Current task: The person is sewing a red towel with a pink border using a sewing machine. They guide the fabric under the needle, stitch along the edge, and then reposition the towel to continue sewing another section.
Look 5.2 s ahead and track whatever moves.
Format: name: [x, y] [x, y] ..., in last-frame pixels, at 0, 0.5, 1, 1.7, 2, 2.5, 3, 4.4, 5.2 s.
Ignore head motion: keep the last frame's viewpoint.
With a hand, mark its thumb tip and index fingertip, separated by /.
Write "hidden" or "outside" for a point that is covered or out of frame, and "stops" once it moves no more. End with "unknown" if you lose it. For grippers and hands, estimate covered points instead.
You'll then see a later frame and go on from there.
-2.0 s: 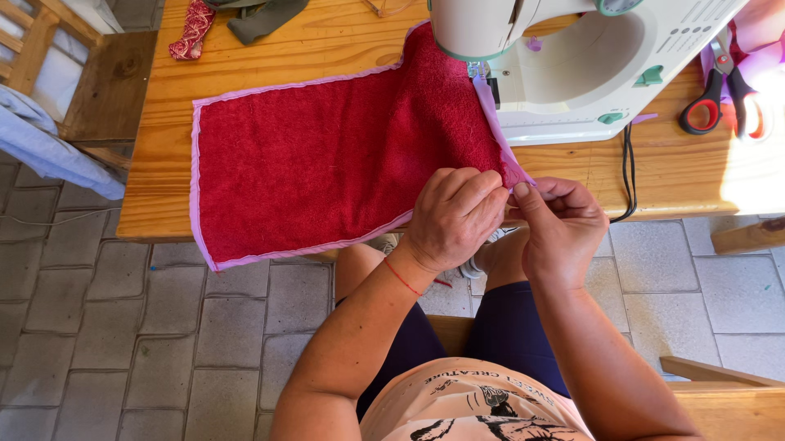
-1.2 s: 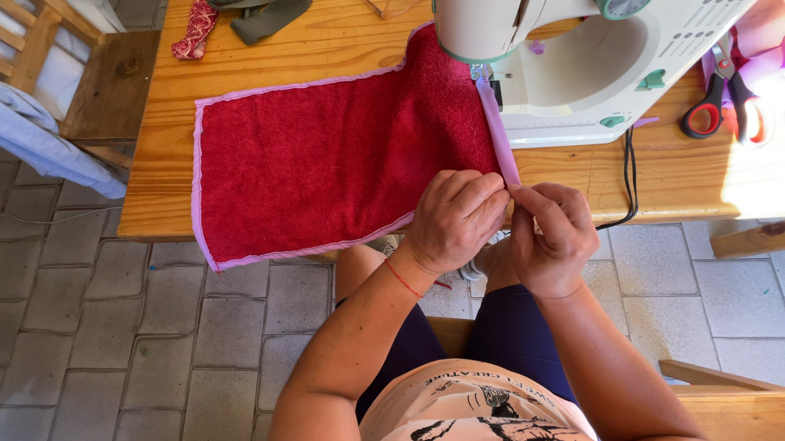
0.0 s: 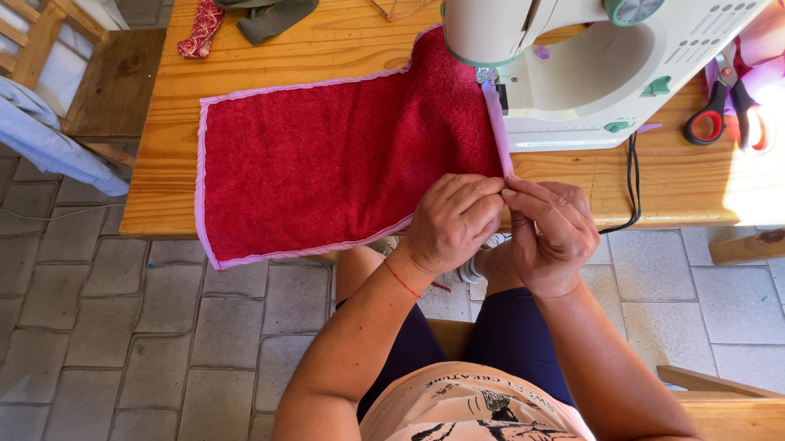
red towel with pink border: [355, 159] [354, 159] [354, 161] [354, 159] [354, 160] [354, 157] [353, 155] [349, 141] [349, 138]
left hand: [499, 197]/[494, 207] [503, 205]/[502, 200] [500, 203]/[498, 202] [504, 199]/[502, 200] [502, 194]/[508, 194] [513, 148]/[510, 147] [506, 153]/[500, 150] [458, 158]/[489, 100] [457, 157]/[489, 95]
right hand: [509, 194]/[502, 197] [513, 190]/[506, 201] [513, 188]/[508, 201] [515, 196]/[527, 183] [512, 193]/[523, 177] [515, 186]/[519, 179] [511, 179]/[507, 175] [498, 185]/[497, 181] [499, 177]/[496, 173]

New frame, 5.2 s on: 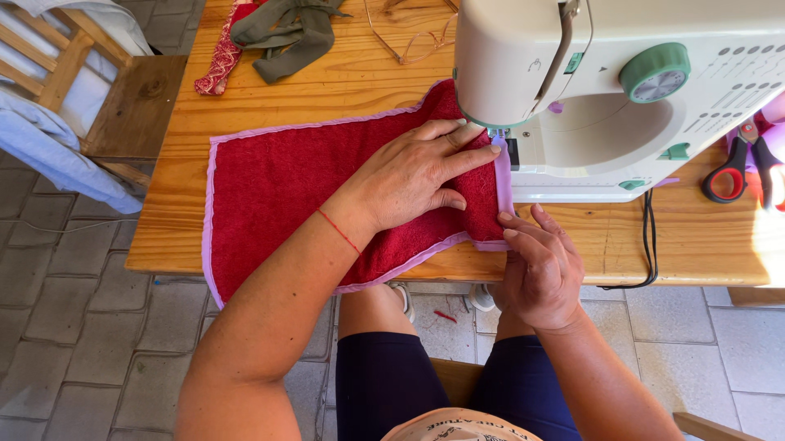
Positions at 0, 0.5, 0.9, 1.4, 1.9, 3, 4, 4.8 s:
left hand: [467, 209]/[500, 151] [466, 208]/[499, 148] [462, 212]/[502, 153] [461, 208]/[503, 150] [469, 221]/[492, 154] [468, 233]/[498, 153] [469, 220]/[500, 146] [463, 223]/[503, 146]
right hand: [509, 235]/[507, 233] [509, 230]/[507, 228] [512, 229]/[508, 227] [513, 223]/[509, 220] [517, 216]/[513, 215] [502, 215]/[490, 205] [504, 208]/[494, 197] [505, 199]/[495, 189]

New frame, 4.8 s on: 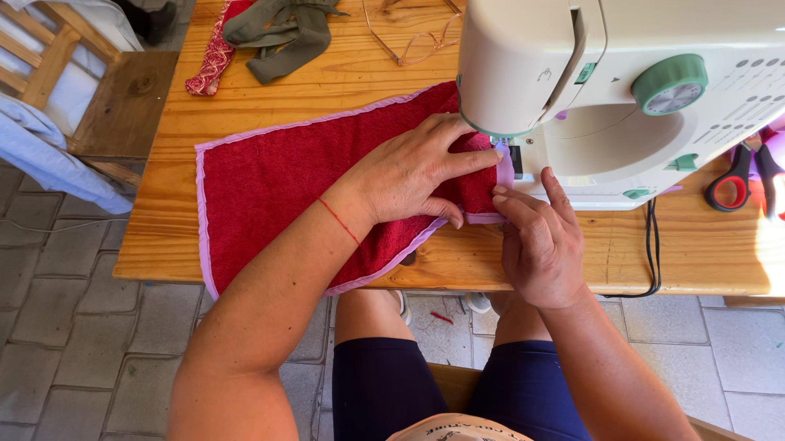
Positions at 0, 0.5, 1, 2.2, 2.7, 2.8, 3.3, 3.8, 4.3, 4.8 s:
red towel with pink border: [351, 185] [351, 184] [351, 184] [350, 182] [353, 146] stops
left hand: [463, 232]/[505, 155] [460, 229]/[501, 152] [452, 234]/[504, 155] [320, 212]/[277, 171] [385, 136]/[382, 110] [476, 199]/[473, 160] [489, 239]/[495, 174] [491, 243]/[502, 170] [487, 234]/[491, 174] [492, 241]/[496, 166]
right hand: [507, 210]/[497, 200] [508, 206]/[499, 195] [506, 201]/[497, 189] [503, 200]/[498, 187] [507, 197]/[498, 188] [512, 192]/[511, 187] [516, 185]/[531, 184] [507, 187]/[531, 178] [496, 188]/[527, 177] [503, 187]/[532, 174]

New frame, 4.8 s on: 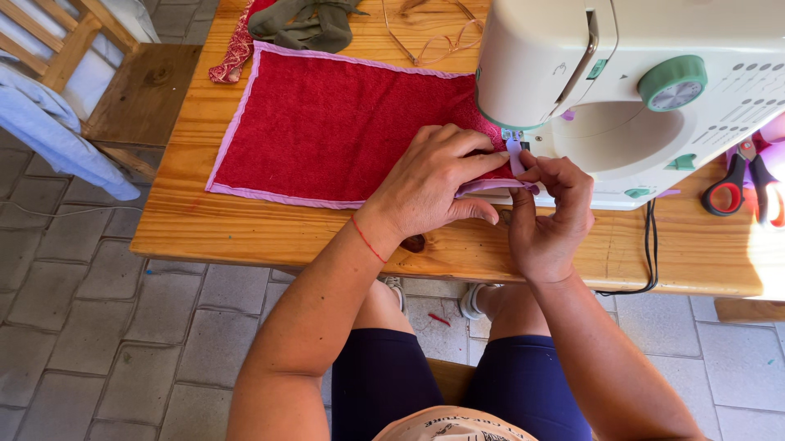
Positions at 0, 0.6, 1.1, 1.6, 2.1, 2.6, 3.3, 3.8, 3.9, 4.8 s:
left hand: [500, 227]/[506, 159] [501, 229]/[504, 161] [499, 233]/[503, 170] [496, 211]/[505, 155] [484, 229]/[509, 153] [484, 224]/[510, 149] [486, 218]/[510, 144] [486, 220]/[497, 144] [486, 220]/[495, 143] [503, 179]/[506, 172]
right hand: [512, 179]/[541, 167] [508, 177]/[536, 163] [509, 176]/[534, 159] [513, 185]/[514, 176] [518, 182]/[516, 172] [515, 179]/[516, 169] [511, 175]/[515, 161] [510, 172]/[514, 156] [508, 173]/[512, 154] [531, 201]/[536, 143]

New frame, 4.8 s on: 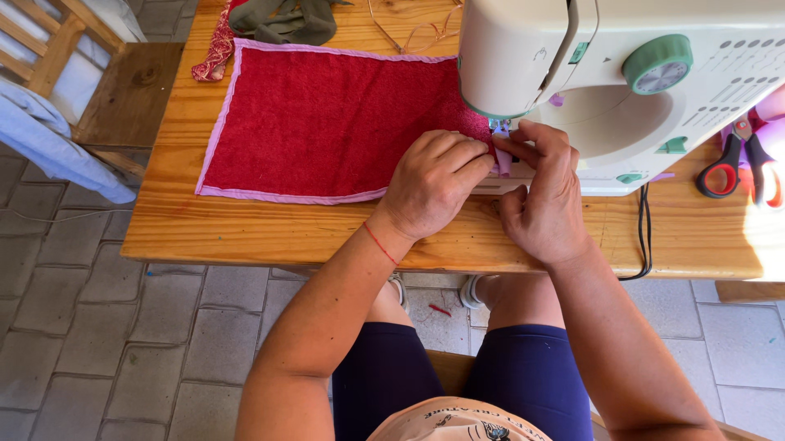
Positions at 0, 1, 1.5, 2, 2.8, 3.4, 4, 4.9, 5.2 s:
right hand: [521, 190]/[523, 130] [505, 179]/[517, 142] [531, 171]/[521, 147] [502, 163]/[507, 158] [501, 164]/[505, 161] [503, 165]/[509, 163] [508, 156]/[509, 167] [511, 155]/[500, 161] [523, 163]/[513, 148]

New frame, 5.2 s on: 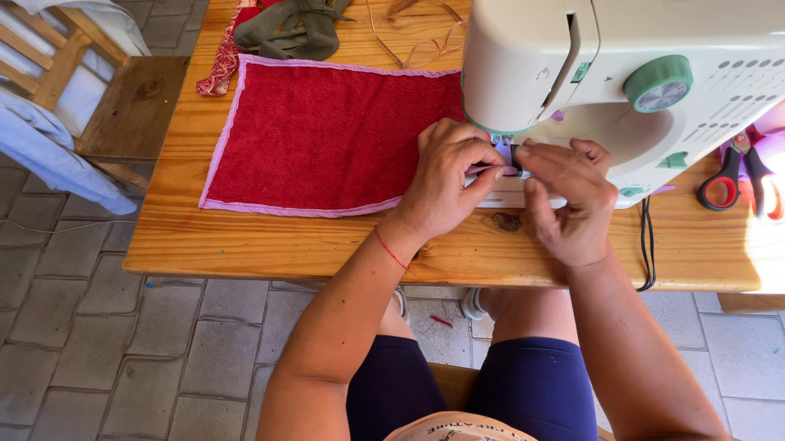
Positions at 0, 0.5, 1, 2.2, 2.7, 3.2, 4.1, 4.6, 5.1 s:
left hand: [502, 173]/[498, 168] [501, 169]/[498, 166] [501, 180]/[491, 187] [497, 178]/[502, 173] [496, 175]/[502, 168] [495, 174]/[501, 167] [493, 163]/[494, 166] [496, 156]/[496, 157] [497, 155]/[496, 156]
right hand: [527, 178]/[517, 162] [510, 167]/[516, 165] [506, 182]/[510, 193] [500, 182]/[504, 188] [503, 174]/[503, 182] [504, 170]/[504, 182] [509, 161]/[511, 171] [513, 157]/[517, 163] [509, 153]/[511, 155]

